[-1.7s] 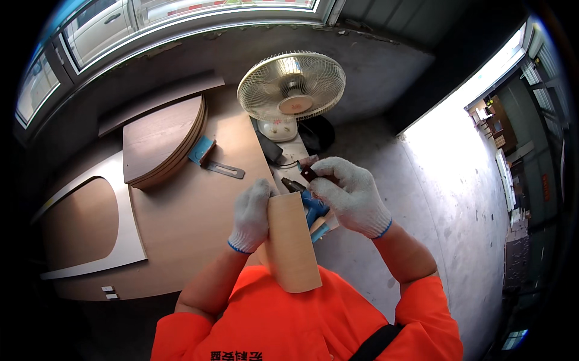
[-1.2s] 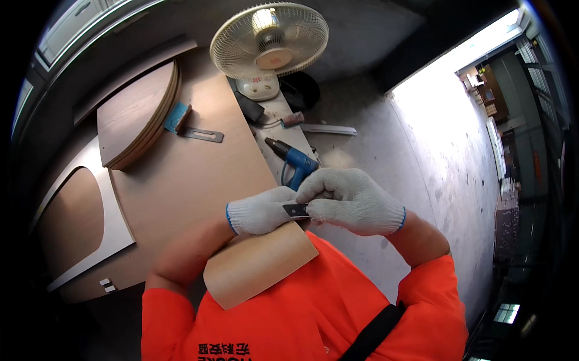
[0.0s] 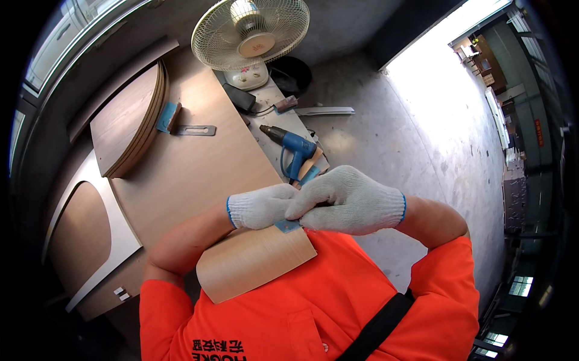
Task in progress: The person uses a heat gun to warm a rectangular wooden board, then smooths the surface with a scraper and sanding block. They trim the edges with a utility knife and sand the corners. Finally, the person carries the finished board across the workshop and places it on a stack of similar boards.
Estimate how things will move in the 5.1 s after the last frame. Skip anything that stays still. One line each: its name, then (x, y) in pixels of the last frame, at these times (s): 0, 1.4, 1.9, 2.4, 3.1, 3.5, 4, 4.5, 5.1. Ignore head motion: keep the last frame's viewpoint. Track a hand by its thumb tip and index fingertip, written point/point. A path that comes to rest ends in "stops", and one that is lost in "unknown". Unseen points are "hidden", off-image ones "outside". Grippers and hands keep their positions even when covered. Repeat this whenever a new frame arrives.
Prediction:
wooden board with a curved end and white label: (256, 262) (255, 263) (254, 262) (254, 262) (244, 262) (247, 265) stops
small dark scraper blade: (289, 225) (286, 232) (282, 226) (284, 230) (291, 238) stops
left hand: (303, 218)/(315, 215) (306, 221)/(311, 224) (304, 215)/(312, 218) (303, 215)/(313, 220) (279, 262)/(290, 226) (285, 254)/(293, 229) (287, 258)/(298, 232) stops
right hand: (308, 223)/(293, 219) (306, 228)/(291, 224) (302, 227)/(289, 218) (305, 226)/(288, 221) (316, 241)/(302, 228) (319, 245)/(309, 237) (316, 246)/(307, 240) stops

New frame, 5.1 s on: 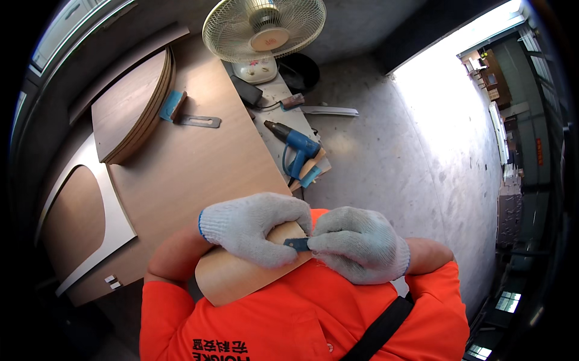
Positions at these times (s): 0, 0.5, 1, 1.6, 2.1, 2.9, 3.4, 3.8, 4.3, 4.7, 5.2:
wooden board with a curved end and white label: (249, 268) (253, 271) (251, 260) (240, 245) (252, 242) (272, 235) (276, 237) (276, 233) (276, 232) (273, 230) (249, 221)
small dark scraper blade: (297, 245) (299, 242) (335, 187) (301, 190) (279, 189) (287, 206) (290, 219) (294, 244) (290, 210) (293, 250) (265, 196)
left hand: (289, 261)/(307, 237) (294, 256)/(309, 237) (285, 238)/(289, 223) (264, 170)/(268, 193) (243, 296)/(230, 244) (258, 236)/(259, 219) (253, 240)/(259, 216) (256, 239)/(260, 214) (254, 237)/(257, 213) (253, 234)/(255, 215) (256, 245)/(233, 188)
right hand: (319, 252)/(312, 243) (320, 250)/(315, 242) (347, 201)/(343, 190) (314, 194)/(305, 176) (288, 194)/(279, 181) (296, 215)/(293, 204) (309, 230)/(302, 222) (314, 241)/(306, 237) (315, 222)/(307, 217) (307, 240)/(301, 240) (275, 203)/(265, 195)

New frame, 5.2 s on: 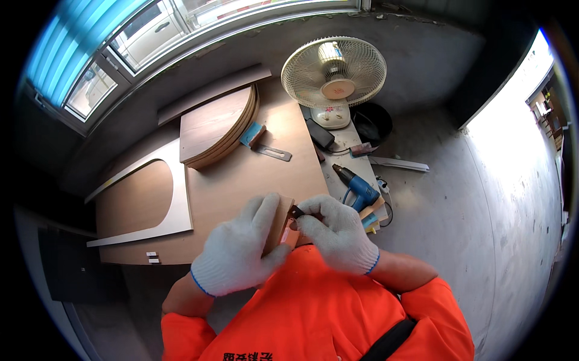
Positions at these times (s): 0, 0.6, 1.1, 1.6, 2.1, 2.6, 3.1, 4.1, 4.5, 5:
wooden board with a curved end and white label: (280, 227) (298, 226) (301, 227) (300, 227) (301, 227) (298, 223) (300, 225) (314, 222) (313, 228) (317, 222)
small dark scraper blade: (297, 212) (294, 170) (292, 175) (294, 180) (297, 184) (304, 167) (324, 176) (312, 159) (297, 179) (306, 163)
left hand: (280, 248)/(273, 199) (279, 171)/(282, 189) (280, 171)/(283, 189) (274, 174)/(283, 189) (273, 171)/(284, 187) (269, 168)/(282, 183) (278, 175)/(283, 183) (302, 199)/(301, 190) (300, 200)/(299, 193) (300, 200)/(299, 194)
right hand: (303, 219)/(298, 212) (307, 178)/(300, 167) (309, 182)/(299, 170) (315, 207)/(306, 196) (311, 194)/(303, 184) (313, 180)/(308, 170) (330, 188)/(326, 180) (317, 173)/(316, 166) (310, 182)/(306, 176) (315, 176)/(312, 171)

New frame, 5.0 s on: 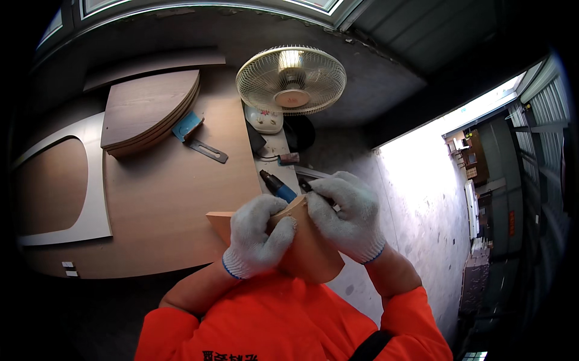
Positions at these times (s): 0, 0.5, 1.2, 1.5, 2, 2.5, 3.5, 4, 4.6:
wooden board with a curved end and white label: (303, 244) (289, 240) (271, 235) (269, 234) (257, 233) (232, 221) (243, 221) stops
small dark scraper blade: (306, 186) (298, 188) (310, 258) (315, 287) (319, 291) (284, 236) (281, 177) hidden hidden
left hand: (283, 221)/(282, 215) (264, 209)/(264, 210) (242, 184)/(245, 188) (237, 186)/(239, 190) (226, 190)/(223, 182) (148, 216)/(172, 233) (224, 281)/(224, 274) (232, 279)/(232, 273) (234, 278)/(233, 271)
right hand: (314, 201)/(313, 195) (304, 197)/(301, 184) (282, 189)/(279, 178) (325, 276)/(320, 274) (329, 274)/(323, 275) (284, 228)/(284, 227) (285, 180)/(283, 176) (263, 257)/(262, 252) (264, 268)/(261, 262)

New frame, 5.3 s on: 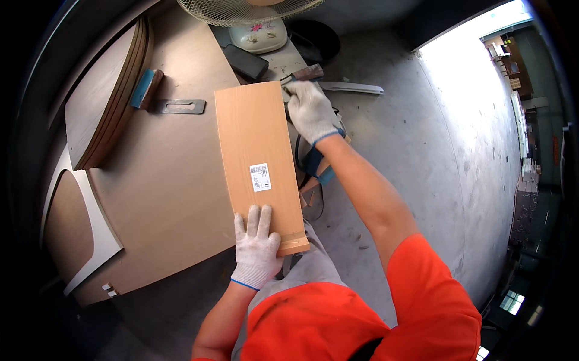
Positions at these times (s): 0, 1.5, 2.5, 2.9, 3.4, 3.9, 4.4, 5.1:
wooden board with a curved end and white label: (260, 165) (254, 158) (251, 159) (251, 159) (251, 158) (261, 184) (180, 262) (236, 256)
small dark scraper blade: (285, 87) (306, 219) (306, 223) (308, 231) (317, 228) (310, 209) (302, 188) hidden
left hand: (275, 253)/(271, 245) (283, 240)/(276, 232) (278, 242)/(272, 237) (277, 243)/(271, 238) (279, 243)/(273, 238) (225, 183)/(193, 168) (134, 212)/(153, 217) (197, 201)/(240, 188)
right hand: (296, 93)/(291, 86) (314, 221)/(307, 216) (316, 225)/(309, 222) (317, 226)/(312, 223) (323, 231)/(320, 227) (332, 218)/(329, 210) (290, 202)/(288, 198) (280, 160)/(274, 154)

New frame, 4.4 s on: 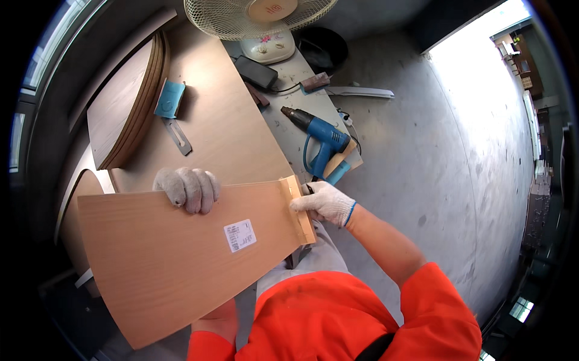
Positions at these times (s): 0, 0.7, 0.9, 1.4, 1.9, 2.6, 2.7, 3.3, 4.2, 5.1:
wooden board with a curved end and white label: (194, 248) (242, 242) (240, 244) (246, 246) (256, 247) (258, 256) (260, 256) (249, 257) (200, 202) (154, 225)
small dark scraper blade: (308, 189) hidden hidden hidden hidden hidden hidden (308, 214) hidden (297, 191)
left hand: (161, 202)/(176, 207) (213, 195)/(249, 187) (214, 196)/(250, 187) (223, 196)/(252, 187) (227, 195)/(252, 189) (243, 204)/(257, 196) (243, 205)/(257, 197) (247, 206)/(261, 197) (146, 162)/(151, 172) (131, 184)/(137, 190)
right hand: (296, 201)/(295, 198) (288, 163)/(283, 158) (288, 162)/(283, 158) (303, 192)/(298, 188) (312, 206)/(306, 201) (296, 183)/(293, 179) (298, 186)/(295, 182) (314, 211)/(308, 206) (324, 221)/(326, 218) (302, 198)/(301, 198)

